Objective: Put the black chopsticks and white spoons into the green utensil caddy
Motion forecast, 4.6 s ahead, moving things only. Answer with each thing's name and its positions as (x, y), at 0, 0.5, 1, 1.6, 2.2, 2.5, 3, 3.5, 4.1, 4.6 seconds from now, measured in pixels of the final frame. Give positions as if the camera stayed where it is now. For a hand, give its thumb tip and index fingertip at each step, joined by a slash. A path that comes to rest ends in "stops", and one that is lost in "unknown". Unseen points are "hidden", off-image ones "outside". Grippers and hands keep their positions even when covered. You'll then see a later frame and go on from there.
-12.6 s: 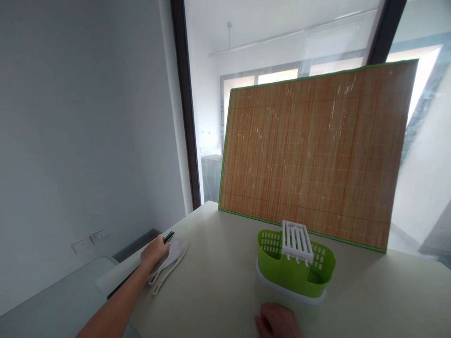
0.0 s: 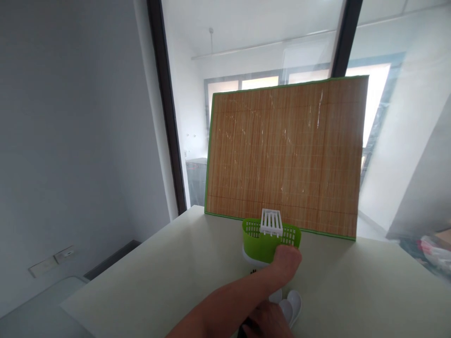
pair of black chopsticks: (248, 297) (248, 297) (249, 300) (241, 298) (235, 267) (237, 271) (246, 282) (248, 288) (244, 210) (259, 220)
left hand: (293, 257)/(294, 257) (243, 290)/(242, 291) (240, 319)/(241, 312) (235, 308)/(237, 307) (239, 271)/(241, 269) (242, 276)/(245, 274) (247, 294)/(249, 291) (248, 295)/(251, 289) (247, 209)/(247, 207) (261, 216)/(260, 215)
right hand: (249, 330)/(240, 317) (251, 318)/(246, 319) (251, 317)/(254, 323) (253, 316)/(254, 323) (246, 324)/(245, 324) (250, 309)/(246, 292) (245, 308)/(243, 311) (249, 307)/(248, 311) (254, 297)/(249, 302) (253, 301)/(248, 308)

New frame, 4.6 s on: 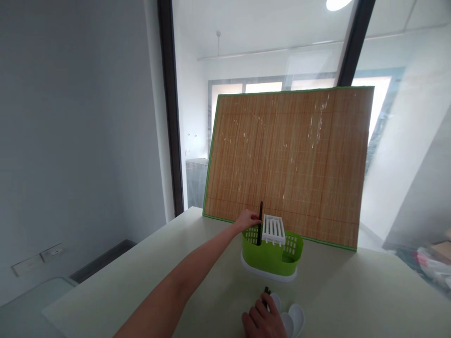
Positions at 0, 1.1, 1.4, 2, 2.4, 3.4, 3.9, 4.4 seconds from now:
pair of black chopsticks: (266, 298) (266, 298) (259, 317) (246, 317) (232, 295) (250, 297) (244, 259) (252, 215)
left hand: (262, 222)/(261, 221) (245, 279)/(246, 278) outside/(248, 334) (231, 325)/(236, 321) (223, 303)/(228, 300) (250, 300)/(253, 297) (244, 258)/(245, 257) (255, 209)/(253, 207)
right hand: (252, 313)/(246, 321) (252, 313)/(249, 321) (255, 312)/(251, 316) (256, 313)/(251, 318) (253, 317)/(250, 321) (250, 325)/(249, 326) (254, 322)/(248, 319) (253, 323)/(248, 323)

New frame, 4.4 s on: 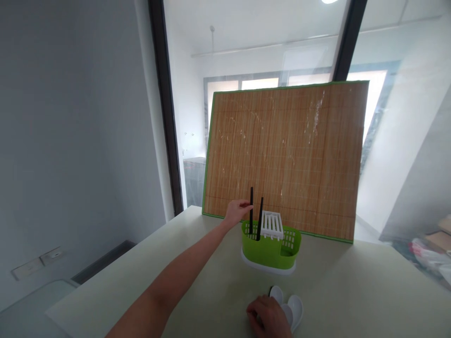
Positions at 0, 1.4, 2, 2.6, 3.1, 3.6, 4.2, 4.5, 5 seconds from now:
pair of black chopsticks: (251, 212) (257, 221) stops
pair of black chopsticks: (270, 292) (270, 292) (248, 318) (231, 305) (253, 287) (255, 284) (238, 212) (249, 209) (254, 218)
left hand: (253, 206)/(251, 204) (249, 288)/(249, 289) (236, 325)/(241, 313) (233, 298)/(237, 299) (253, 293)/(256, 291) (257, 285)/(259, 284) (239, 210)/(238, 207) (251, 202)/(249, 201) (256, 211)/(254, 212)
right hand: (254, 315)/(249, 316) (258, 302)/(254, 305) (258, 299)/(256, 302) (254, 307)/(252, 306) (254, 307)/(253, 312) (255, 309)/(255, 313) (256, 308)/(251, 294) (256, 309)/(250, 304) (255, 309)/(250, 310)

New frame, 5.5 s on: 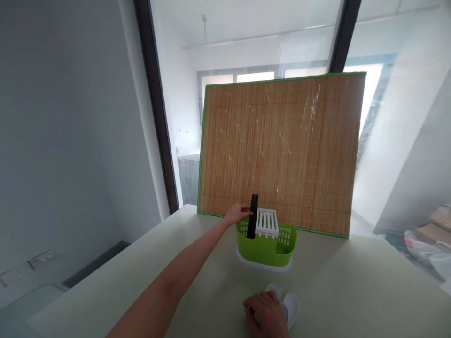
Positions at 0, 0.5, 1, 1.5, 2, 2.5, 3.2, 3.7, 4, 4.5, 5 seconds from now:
white soup spoon: hidden hidden hidden hidden (262, 282) (250, 284) (246, 281) (245, 217) (245, 220) stops
white soup spoon: (272, 290) (272, 290) (271, 287) (271, 284) hidden hidden (248, 279) stops
left hand: (252, 213)/(251, 209) (247, 270)/(249, 263) (265, 310)/(266, 316) (264, 286)/(263, 280) (256, 265)/(256, 268) (246, 268)/(248, 268) (239, 264)/(241, 263) (241, 204)/(240, 205) (243, 211)/(241, 213) (244, 215)/(243, 213) (245, 272)/(253, 266)
right hand: (252, 306)/(245, 308) (256, 303)/(250, 294) (258, 303)/(254, 293) (259, 301)/(254, 293) (259, 293)/(262, 277) (253, 300)/(254, 287) (245, 310)/(245, 309) (250, 308)/(246, 294) (250, 311)/(245, 297) (249, 312)/(244, 301) (252, 306)/(246, 303)

